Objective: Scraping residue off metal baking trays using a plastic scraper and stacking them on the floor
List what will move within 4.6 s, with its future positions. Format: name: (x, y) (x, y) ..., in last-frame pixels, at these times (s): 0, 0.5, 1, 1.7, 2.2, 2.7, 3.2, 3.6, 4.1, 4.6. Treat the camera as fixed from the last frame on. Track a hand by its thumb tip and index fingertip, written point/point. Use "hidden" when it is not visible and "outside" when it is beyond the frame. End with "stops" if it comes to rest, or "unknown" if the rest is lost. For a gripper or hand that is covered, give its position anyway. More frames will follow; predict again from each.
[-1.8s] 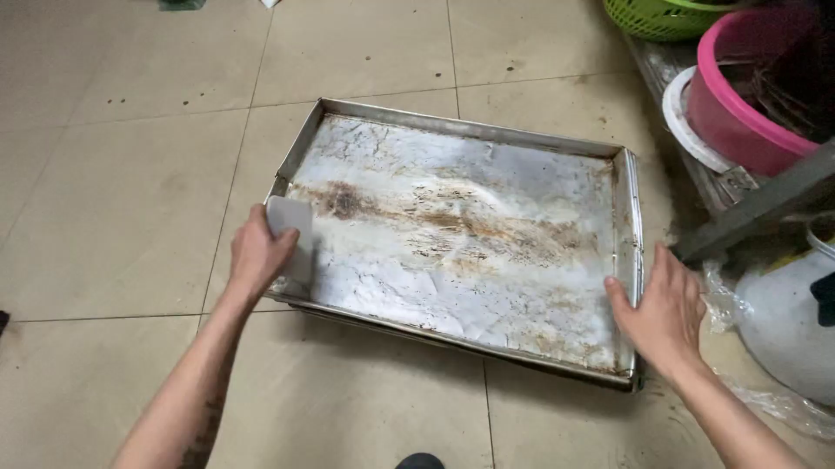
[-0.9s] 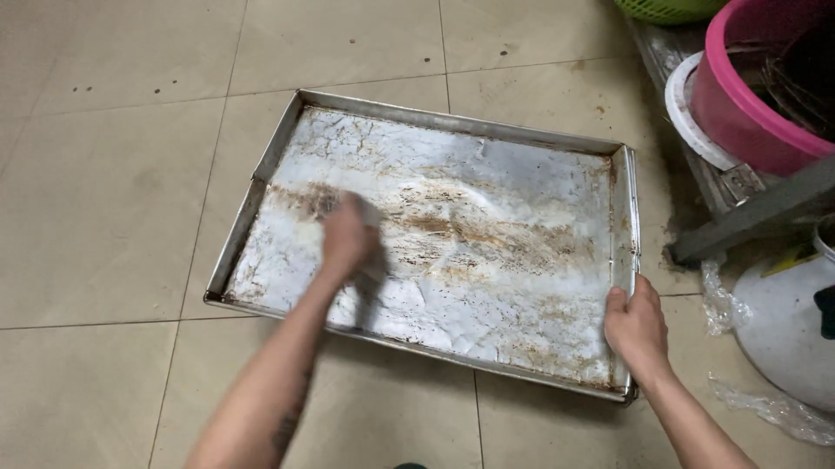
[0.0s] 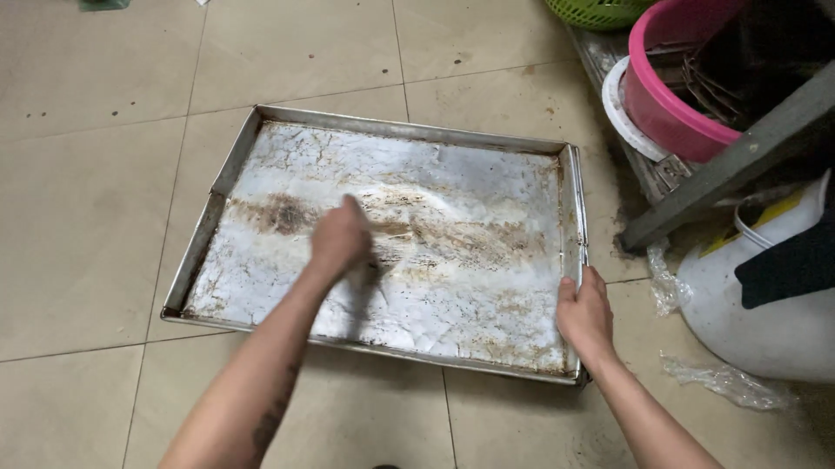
white plastic scraper: (361, 244) (345, 244) (395, 251) (504, 243) (406, 252) (225, 266) (488, 293) (217, 245) (347, 217) (465, 224)
left hand: (360, 240)/(354, 216) (346, 230)/(332, 217) (396, 243)/(386, 220) (508, 246)/(501, 226) (405, 209)/(408, 234) (225, 253)/(202, 233) (484, 310)/(485, 281) (205, 230)/(198, 222) (341, 209)/(341, 175) (455, 212)/(446, 207)

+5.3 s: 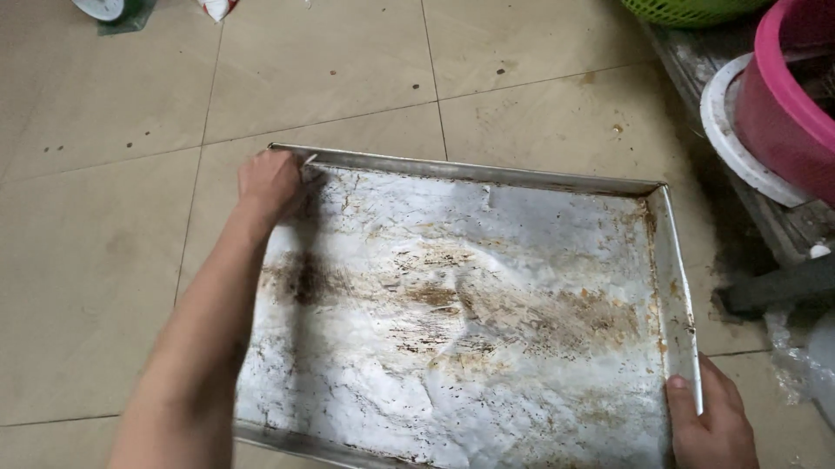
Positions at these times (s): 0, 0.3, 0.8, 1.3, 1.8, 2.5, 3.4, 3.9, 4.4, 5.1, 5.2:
white plastic scraper: (300, 173) (297, 170) (562, 227) (626, 223) (619, 222) (612, 354) (631, 324) (631, 418) (466, 338) (601, 419) (592, 411)
metal baking tray with a brown center streak: (454, 305) (452, 307) (432, 302) (432, 302) (433, 297) (438, 304) (448, 314) (443, 323) (424, 295) (411, 306) (406, 309)
left hand: (289, 167)/(295, 170) (293, 169)/(285, 171) (611, 216)/(604, 219) (614, 219)/(614, 211) (613, 234)/(618, 220) (598, 356)/(599, 348) (619, 324)/(604, 324) (611, 410)/(622, 404) (478, 336)/(459, 295) (608, 420)/(582, 375) (609, 409)/(574, 357)
right hand: (677, 389)/(691, 362) (682, 391)/(698, 365) (683, 380)/(687, 359) (682, 374)/(676, 360) (686, 370)/(668, 359) (693, 369)/(671, 355) (697, 377)/(669, 365) (702, 384)/(661, 384) (641, 415)/(640, 373) (633, 417)/(628, 418) (634, 418)/(628, 421)

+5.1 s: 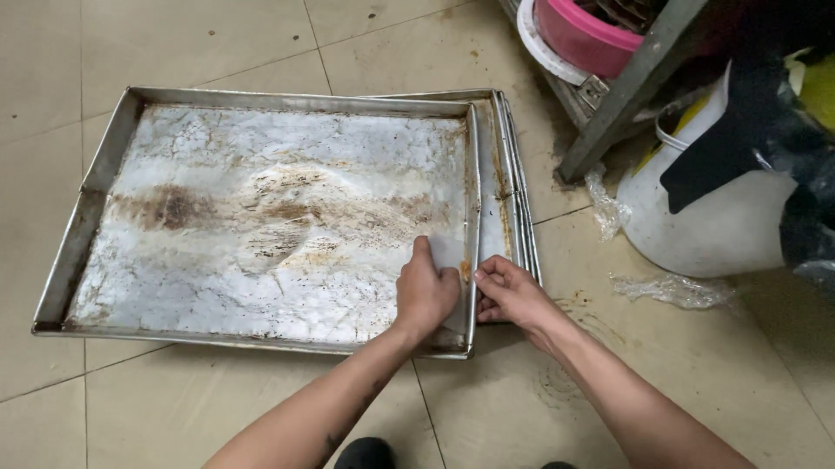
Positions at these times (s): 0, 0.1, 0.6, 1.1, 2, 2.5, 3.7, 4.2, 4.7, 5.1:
white plastic scraper: (446, 276) (445, 276) (446, 245) (474, 226) outside (172, 206) outside outside outside (83, 262)
metal baking tray with a brown center streak: (277, 216) (272, 219) (276, 205) (278, 206) (305, 188) (317, 213) outside outside outside outside
left hand: (448, 272)/(432, 248) (452, 268)/(430, 240) (442, 236)/(435, 214) (470, 219)/(460, 197) outside (158, 193)/(148, 202) outside outside outside (68, 267)/(58, 247)
right hand: (474, 272)/(474, 277) (475, 273)/(474, 279) (500, 253)/(487, 263) (520, 252)/(492, 257) (507, 247)/(488, 252) (492, 278)/(515, 256) outside/(1, 263) outside outside (296, 187)/(308, 181)

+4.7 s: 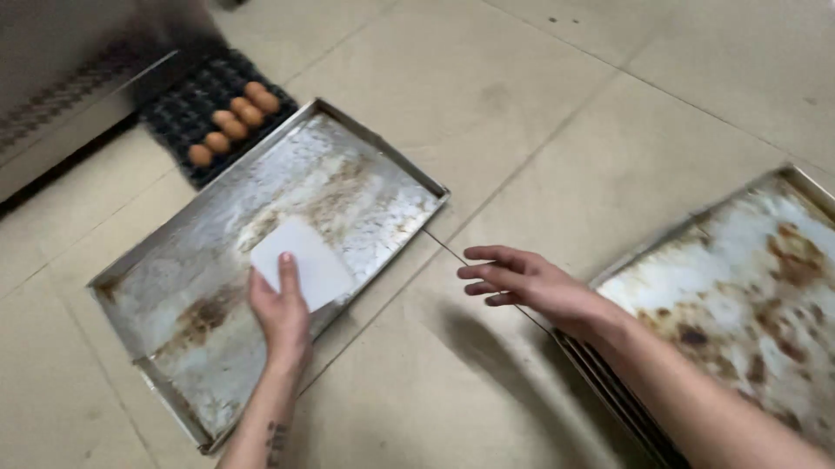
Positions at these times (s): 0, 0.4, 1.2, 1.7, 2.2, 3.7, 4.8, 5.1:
white plastic scraper: (301, 264) (713, 327) (759, 462) (733, 346) outside outside outside outside
metal baking tray with dense brown spots: (744, 332) (744, 332) outside outside outside outside outside outside
left hand: (287, 255)/(284, 256) (714, 328)/(700, 286) outside/(770, 427) (743, 349)/(748, 304) outside outside outside outside/(790, 424)
right hand: (481, 268)/(469, 255) outside outside outside outside outside outside outside

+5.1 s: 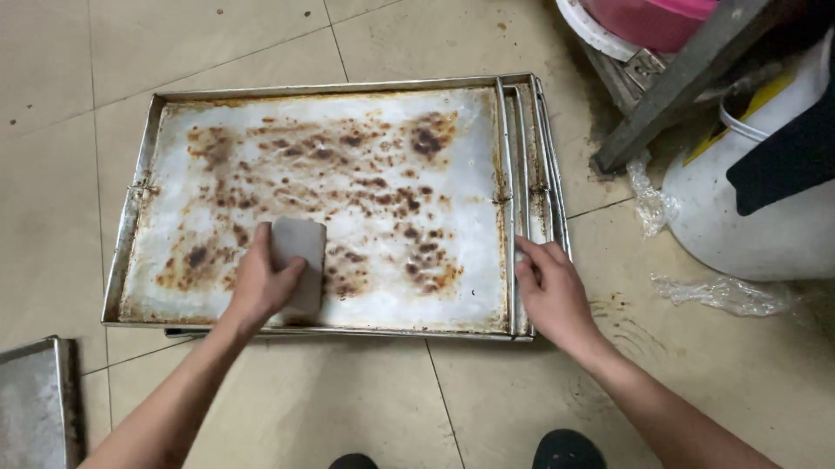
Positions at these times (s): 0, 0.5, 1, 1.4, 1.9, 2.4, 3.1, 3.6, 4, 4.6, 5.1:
white plastic scraper: (298, 266) (484, 275) (521, 231) outside outside outside (99, 316) (210, 267) (443, 284) (127, 455) (180, 411)
metal baking tray with dense brown spots: (317, 206) (323, 210) (475, 137) (475, 137) (475, 137) (475, 137) (304, 228) (299, 228) (300, 231) (145, 229) outside
left hand: (300, 266)/(274, 228) (496, 288)/(473, 249) (519, 226)/(506, 197) outside outside (787, 243)/outside (81, 335)/(73, 317) (204, 248)/(194, 244) (432, 278)/(430, 260) (100, 452)/(86, 459) (166, 413)/(155, 419)
right hand: (518, 270)/(514, 243) (518, 298)/(507, 279) (602, 255)/(584, 236) outside outside (643, 260)/(626, 260) (514, 263)/(530, 227) (505, 240)/(525, 242) (512, 224)/(528, 234) (375, 164)/(367, 134) (56, 158)/(42, 132)

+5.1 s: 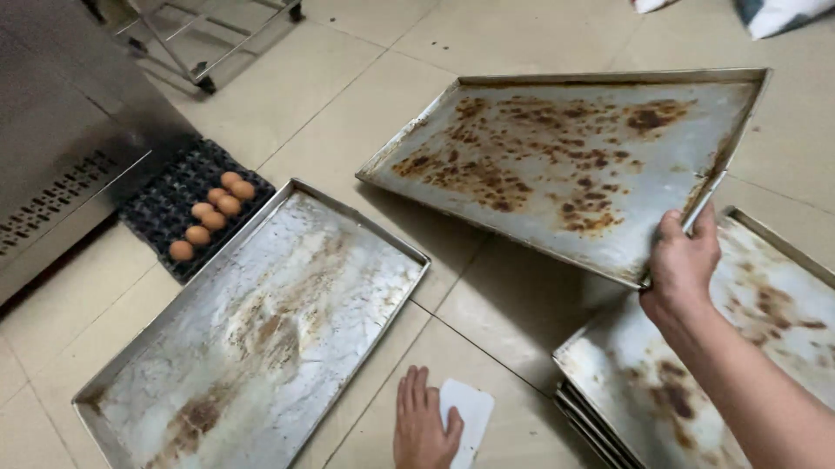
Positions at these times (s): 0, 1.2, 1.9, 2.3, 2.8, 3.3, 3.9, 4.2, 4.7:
white plastic scraper: (462, 419) (433, 411) (552, 292) (573, 333) outside (750, 439) (619, 271) outside (671, 243)
metal baking tray with dense brown spots: (555, 159) (385, 146) stops
metal baking tray with scattered brown blotches: (737, 358) (737, 358) (802, 455) outside outside outside outside stops
left hand: (453, 410)/(438, 400) (443, 394)/(408, 381) (551, 292)/(538, 274) (585, 318)/(578, 303) outside (741, 408)/(746, 405) (626, 263)/(615, 254) outside (675, 238)/(668, 225)
right hand: (672, 219)/(679, 193) outside outside outside outside outside outside outside outside

